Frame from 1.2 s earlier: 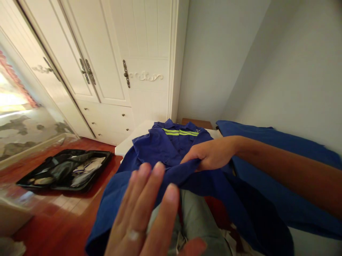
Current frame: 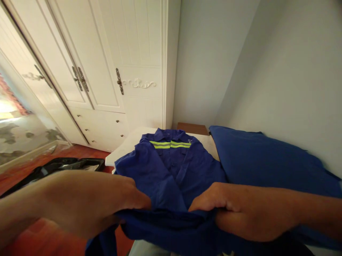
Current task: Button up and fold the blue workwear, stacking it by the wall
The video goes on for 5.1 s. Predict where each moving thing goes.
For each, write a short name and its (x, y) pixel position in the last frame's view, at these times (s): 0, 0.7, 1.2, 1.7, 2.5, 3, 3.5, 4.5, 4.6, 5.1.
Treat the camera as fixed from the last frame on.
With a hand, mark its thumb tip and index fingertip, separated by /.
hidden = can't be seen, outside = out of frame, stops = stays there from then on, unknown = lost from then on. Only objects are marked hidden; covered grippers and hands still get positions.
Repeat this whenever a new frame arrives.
blue workwear jacket: (172, 181) (167, 156) (170, 156) (168, 163) (170, 155) (165, 155) stops
right hand: (223, 220)/(191, 244) (178, 131)/(178, 133) (194, 140)/(190, 136) (194, 139)/(195, 139) (192, 148)/(189, 142) (199, 161)/(199, 146) (212, 170)/(206, 159) (198, 197)/(194, 173) (192, 193)/(193, 173) (163, 139)/(167, 134)

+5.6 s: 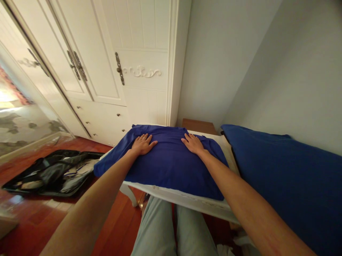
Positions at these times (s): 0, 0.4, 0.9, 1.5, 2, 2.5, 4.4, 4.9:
blue workwear jacket: (167, 159) (167, 159) (167, 159) (161, 161) (151, 168) (169, 176) hidden (284, 200)
left hand: (157, 141)/(152, 136) (126, 129)/(131, 130) (114, 173)/(115, 178) (105, 162)/(107, 154) (95, 197)/(100, 172) (133, 233)/(136, 208) unknown
right hand: (181, 138)/(184, 133) (188, 137)/(187, 135) (181, 218)/(178, 219) (201, 189)/(192, 206) (198, 163)/(192, 161) (212, 152)/(209, 147) unknown

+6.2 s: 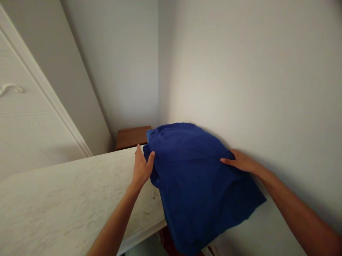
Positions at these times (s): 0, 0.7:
blue workwear jacket: (199, 179) (189, 168)
right hand: (218, 159)/(221, 155) (166, 133)/(170, 133)

